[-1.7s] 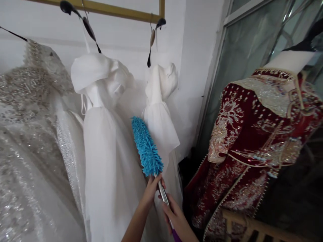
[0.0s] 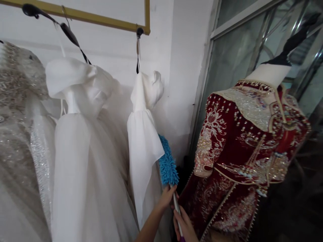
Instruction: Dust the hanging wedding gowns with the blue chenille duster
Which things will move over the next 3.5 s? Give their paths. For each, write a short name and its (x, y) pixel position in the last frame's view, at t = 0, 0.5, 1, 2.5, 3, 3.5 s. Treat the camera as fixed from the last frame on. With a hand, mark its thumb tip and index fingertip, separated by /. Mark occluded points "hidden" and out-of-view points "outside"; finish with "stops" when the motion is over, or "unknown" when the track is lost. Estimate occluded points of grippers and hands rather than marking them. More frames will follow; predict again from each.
blue chenille duster: (169, 171) (174, 153) (170, 169) (136, 189) (121, 157) (81, 200)
left hand: (177, 182)/(177, 193) (183, 170)/(184, 179) (178, 180)/(180, 191) (145, 200)/(148, 205) (129, 179)/(134, 181) (104, 207)/(109, 207)

